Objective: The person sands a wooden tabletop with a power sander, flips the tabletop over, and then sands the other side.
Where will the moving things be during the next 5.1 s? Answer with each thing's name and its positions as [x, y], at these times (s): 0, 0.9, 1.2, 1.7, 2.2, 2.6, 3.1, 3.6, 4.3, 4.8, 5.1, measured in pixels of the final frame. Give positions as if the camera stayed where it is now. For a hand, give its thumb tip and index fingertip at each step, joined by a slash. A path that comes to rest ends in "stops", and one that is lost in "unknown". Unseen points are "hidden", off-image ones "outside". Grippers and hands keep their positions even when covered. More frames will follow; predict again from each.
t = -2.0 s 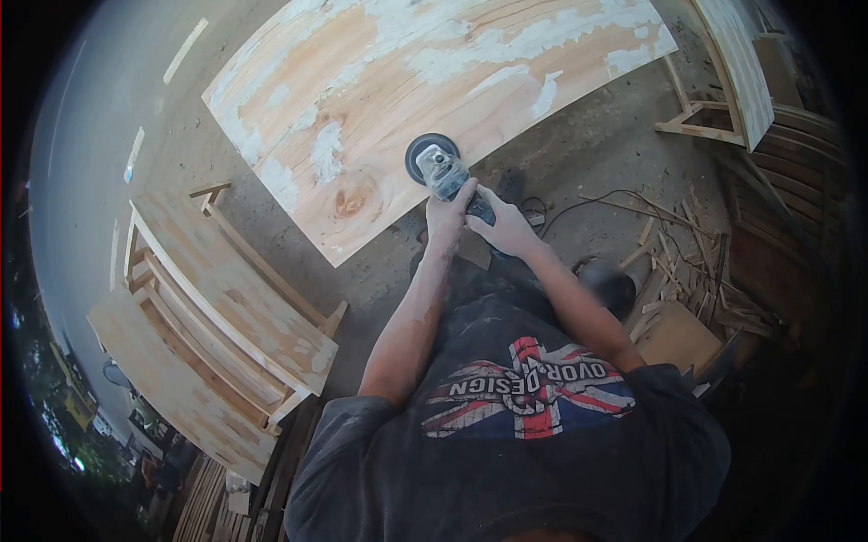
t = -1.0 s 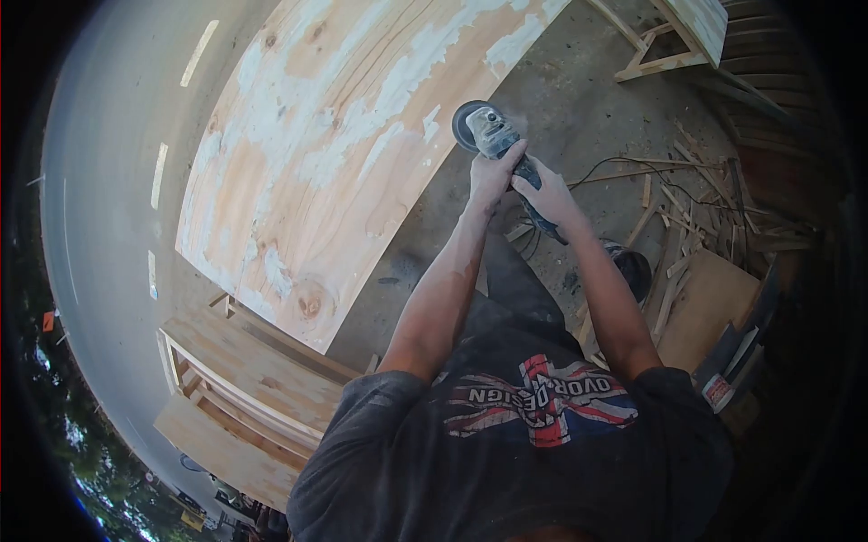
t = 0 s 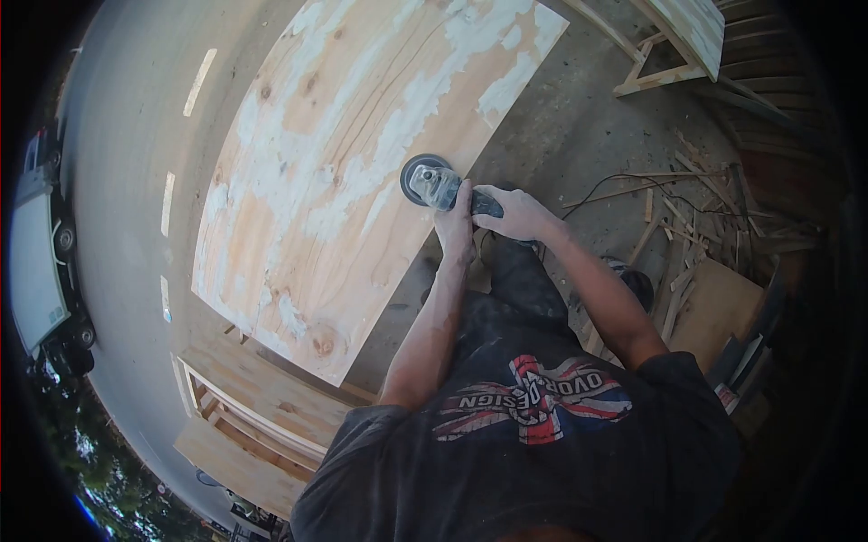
dusty angle grinder with sanding disc: [442, 188] [534, 98] [437, 204] [451, 200] [456, 202] [437, 210] [560, 66] [577, 37] [538, 24] [553, 21] [542, 11]
left hand: [464, 184]/[467, 187] [559, 100]/[549, 113] [459, 198]/[460, 204] [478, 203]/[477, 210] [481, 203]/[477, 208] [461, 203]/[459, 206] [586, 66]/[575, 78] [602, 36]/[592, 51] [560, 22]/[556, 36] [572, 24]/[564, 38] [563, 12]/[557, 29]
right hand: [476, 222]/[477, 192] [557, 130]/[554, 115] [473, 236]/[472, 203] [484, 235]/[486, 202] [484, 240]/[487, 205] [475, 240]/[475, 210] [589, 98]/[584, 89] [599, 63]/[595, 59] [567, 40]/[563, 36] [576, 41]/[576, 39] [560, 33]/[563, 36]

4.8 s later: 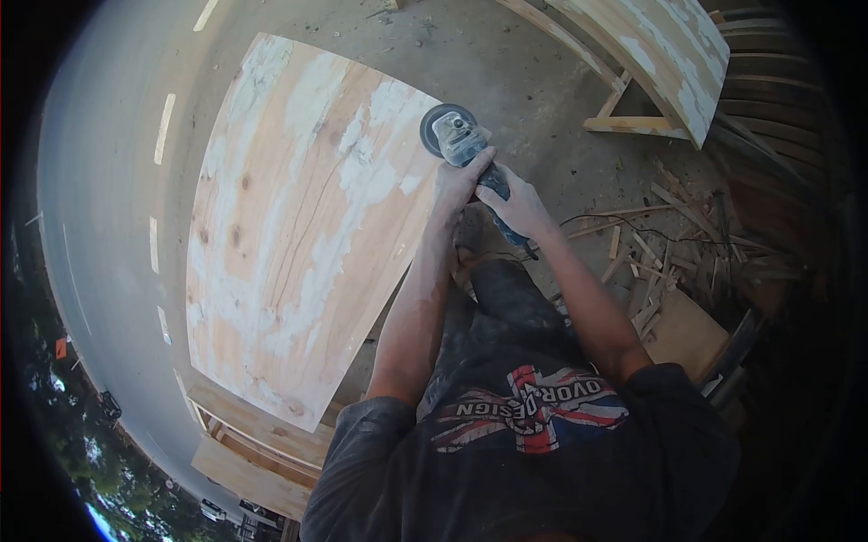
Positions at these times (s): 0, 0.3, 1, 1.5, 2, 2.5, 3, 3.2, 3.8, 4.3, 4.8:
dusty angle grinder with sanding disc: [464, 145] [448, 134] [389, 108] [482, 149] [465, 147] [426, 191] [472, 163] [502, 150] [463, 179] [378, 247] [359, 219]
left hand: [487, 151]/[481, 160] [473, 140]/[469, 153] [415, 109]/[417, 122] [501, 167]/[489, 171] [486, 160]/[480, 169] [459, 204]/[455, 206] [494, 167]/[491, 173] [527, 162]/[518, 169] [491, 184]/[489, 191] [392, 240]/[400, 236] [378, 211]/[386, 213]
right hand: [482, 188]/[494, 163] [460, 183]/[477, 162] [399, 154]/[426, 139] [470, 192]/[488, 180] [461, 193]/[480, 175] [444, 237]/[461, 204] [495, 208]/[502, 182] [512, 198]/[520, 175] [494, 220]/[498, 192] [419, 273]/[415, 233] [399, 247]/[401, 213]

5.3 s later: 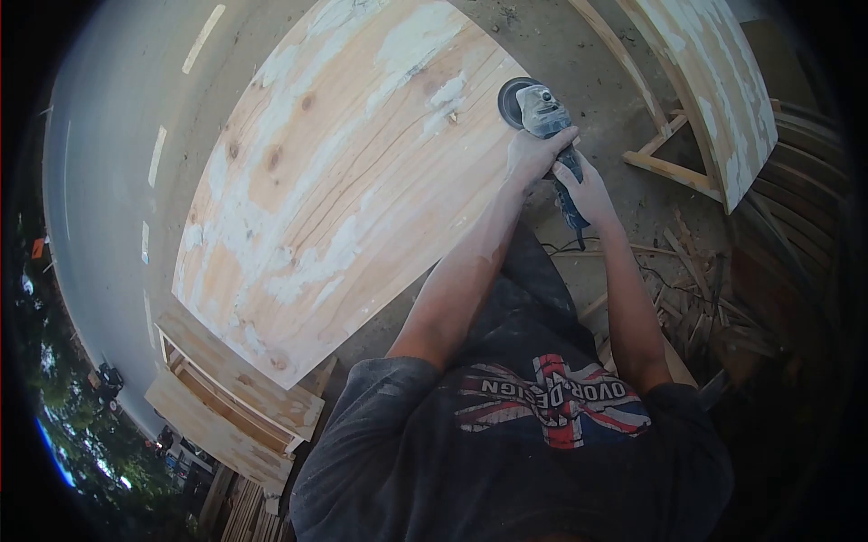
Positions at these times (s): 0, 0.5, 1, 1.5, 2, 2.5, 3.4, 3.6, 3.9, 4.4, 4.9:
dusty angle grinder with sanding disc: [544, 119] [387, 261] [466, 183] [537, 146] [362, 258] [432, 159] [374, 189] [443, 126] [530, 66] [399, 119] [447, 67]
left hand: [567, 132]/[555, 144] [402, 252]/[401, 243] [494, 182]/[496, 185] [564, 156]/[555, 163] [373, 246]/[378, 242] [455, 155]/[460, 161] [393, 183]/[398, 181] [467, 127]/[469, 134] [556, 71]/[549, 83] [415, 108]/[417, 113] [470, 56]/[479, 67]
right hand: [552, 170]/[555, 161] [429, 283]/[428, 240] [505, 226]/[505, 191] [550, 194]/[558, 166] [406, 278]/[401, 235] [470, 198]/[472, 164] [419, 222]/[421, 182] [476, 168]/[478, 141] [551, 110]/[552, 98] [448, 137]/[447, 109] [496, 88]/[489, 67]

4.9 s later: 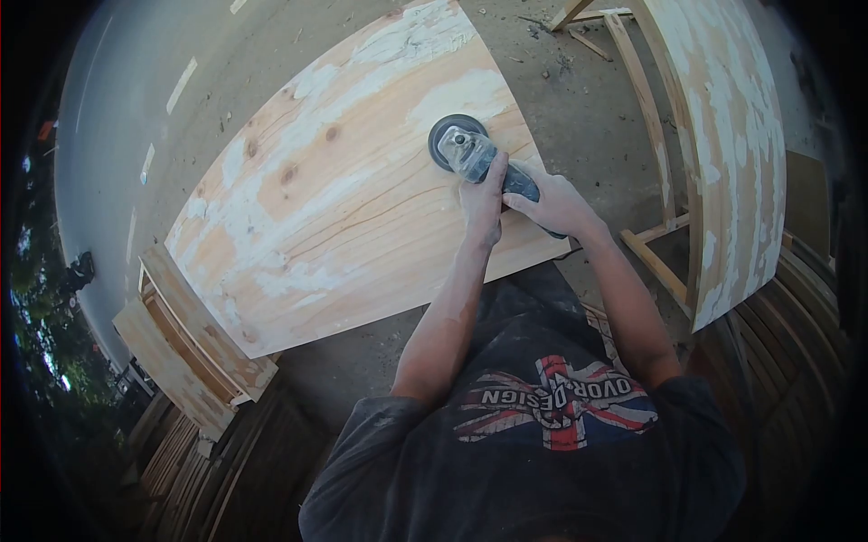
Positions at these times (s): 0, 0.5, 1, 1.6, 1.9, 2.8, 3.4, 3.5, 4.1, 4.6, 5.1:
dusty angle grinder with sanding disc: [473, 156] [522, 132] [483, 145] [491, 153] [541, 160] [576, 231] [296, 267] [273, 277] [330, 228] [428, 186] [291, 279]
left hand: [498, 156]/[503, 163] [553, 144]/[547, 153] [507, 149]/[503, 156] [522, 161]/[514, 169] [571, 176]/[560, 182] [590, 250]/[572, 243] [305, 267]/[317, 262] [281, 274]/[294, 268] [345, 233]/[358, 234] [445, 205]/[447, 206] [299, 278]/[307, 270]
right hand: [508, 200]/[513, 166] [540, 184]/[550, 157] [502, 196]/[511, 160] [512, 203]/[521, 169] [555, 208]/[563, 184] [563, 269]/[573, 251] [314, 299]/[326, 265] [292, 304]/[301, 271] [350, 269]/[365, 235] [436, 234]/[452, 209] [318, 306]/[326, 272]

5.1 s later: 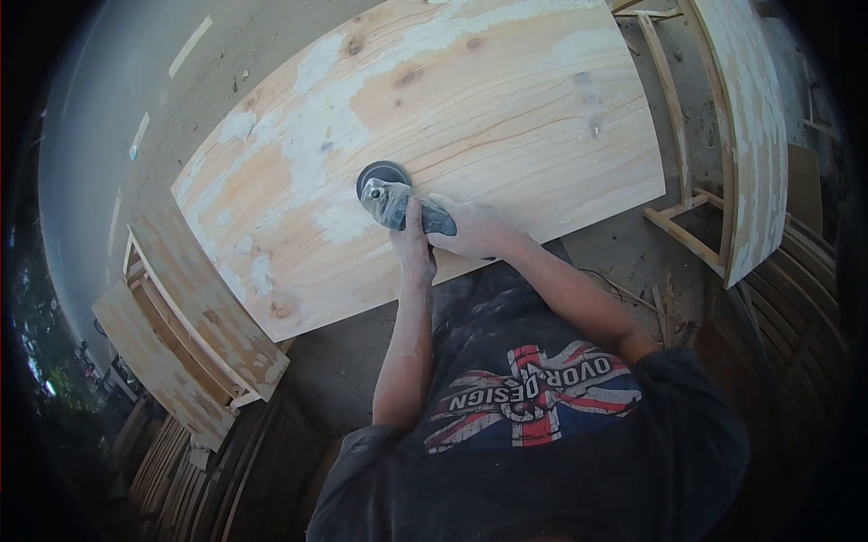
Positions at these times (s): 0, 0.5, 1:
dusty angle grinder with sanding disc: [395, 205] [529, 149] [537, 175]
left hand: [414, 199]/[415, 195] [555, 155]/[551, 163] [563, 189]/[552, 193]
right hand: [437, 237]/[442, 198] [558, 194]/[560, 162] [553, 221]/[558, 195]

